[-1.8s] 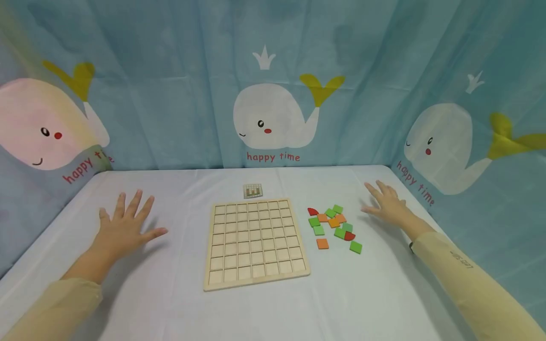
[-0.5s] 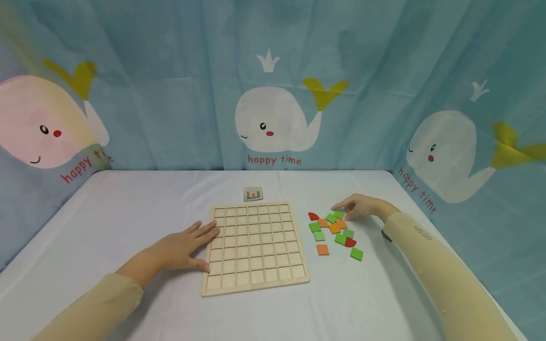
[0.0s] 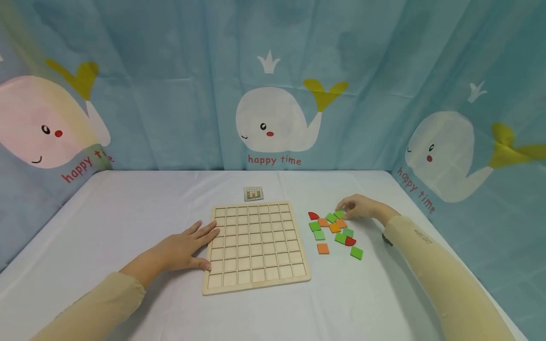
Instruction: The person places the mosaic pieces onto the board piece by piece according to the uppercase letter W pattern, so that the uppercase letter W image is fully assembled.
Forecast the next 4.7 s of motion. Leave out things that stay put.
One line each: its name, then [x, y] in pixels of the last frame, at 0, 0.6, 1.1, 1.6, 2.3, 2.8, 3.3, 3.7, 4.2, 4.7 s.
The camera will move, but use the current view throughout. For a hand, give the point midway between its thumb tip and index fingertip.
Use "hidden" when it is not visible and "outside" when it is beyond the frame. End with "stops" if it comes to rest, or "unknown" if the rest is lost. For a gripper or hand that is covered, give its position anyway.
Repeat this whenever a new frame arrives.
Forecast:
green square mosaic tile: [339, 214] [340, 211] [336, 208] [327, 205] [309, 211] [302, 218] [292, 221] [287, 221] [280, 224] [277, 224]
right hand: [336, 216] [337, 213] [333, 210] [324, 208] [305, 214] [298, 221] [288, 224] [282, 224] [275, 224] [271, 226]

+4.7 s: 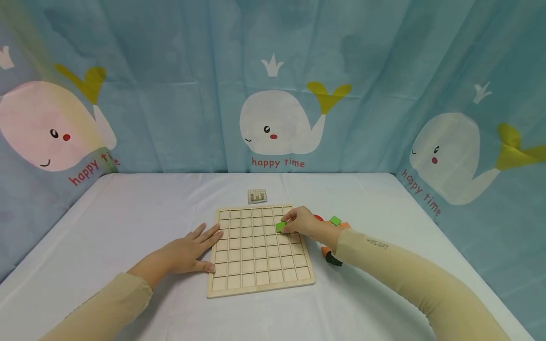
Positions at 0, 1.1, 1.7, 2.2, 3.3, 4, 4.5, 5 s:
right hand: [275, 228] [306, 209] [332, 207] [340, 213] [343, 227] stops

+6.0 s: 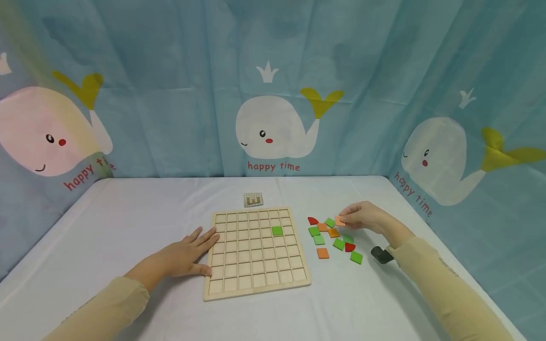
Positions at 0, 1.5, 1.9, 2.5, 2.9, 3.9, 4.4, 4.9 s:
orange square mosaic tile: [340, 221] [313, 224] [300, 232] [291, 238] [287, 239] [280, 239] stops
right hand: [334, 220] [308, 223] [297, 231] [287, 237] [282, 236] [275, 238] [275, 238] [288, 228]

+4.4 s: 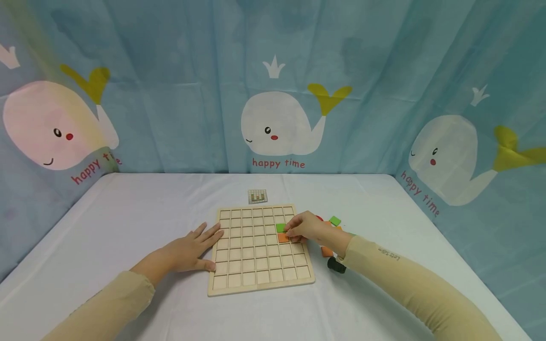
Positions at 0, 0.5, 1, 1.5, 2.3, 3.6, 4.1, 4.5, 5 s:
green square mosaic tile: [335, 221] [335, 221] [335, 221] [335, 221] [335, 221] [338, 217] [336, 216] [328, 218] [321, 223]
right hand: [279, 235] [292, 226] [309, 216] [321, 214] [331, 220] [335, 221] [332, 219] [324, 221] [317, 227]

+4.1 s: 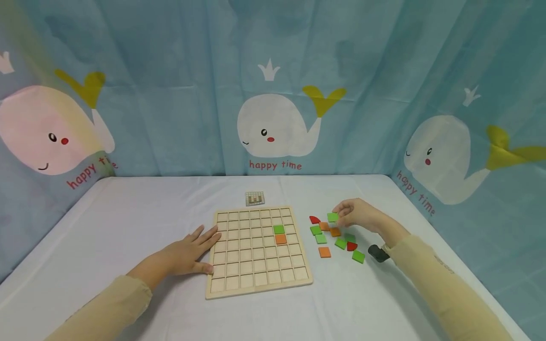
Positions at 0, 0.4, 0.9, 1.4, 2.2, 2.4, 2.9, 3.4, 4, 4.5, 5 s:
green square mosaic tile: [333, 217] [324, 218] [318, 224] [308, 229] [296, 238] [293, 241] [287, 247] [284, 249] stops
right hand: [329, 220] [321, 221] [315, 228] [306, 233] [293, 243] [291, 246] [283, 251] [280, 254] [279, 253] [292, 240] [311, 225]

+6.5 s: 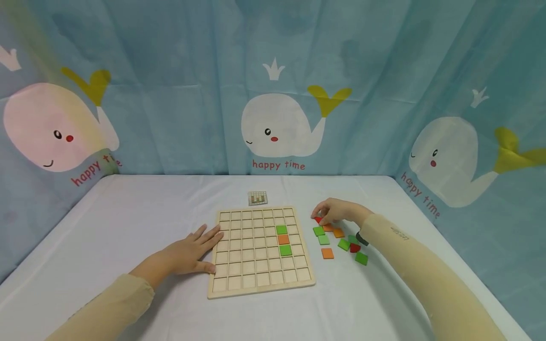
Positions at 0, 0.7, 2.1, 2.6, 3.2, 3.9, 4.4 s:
red quarter-circle mosaic tile: [318, 220] [322, 217] [312, 233] [303, 248] [293, 259] [287, 261] [286, 262]
right hand: [311, 223] [316, 220] [307, 234] [298, 249] [289, 261] [283, 262] [282, 262]

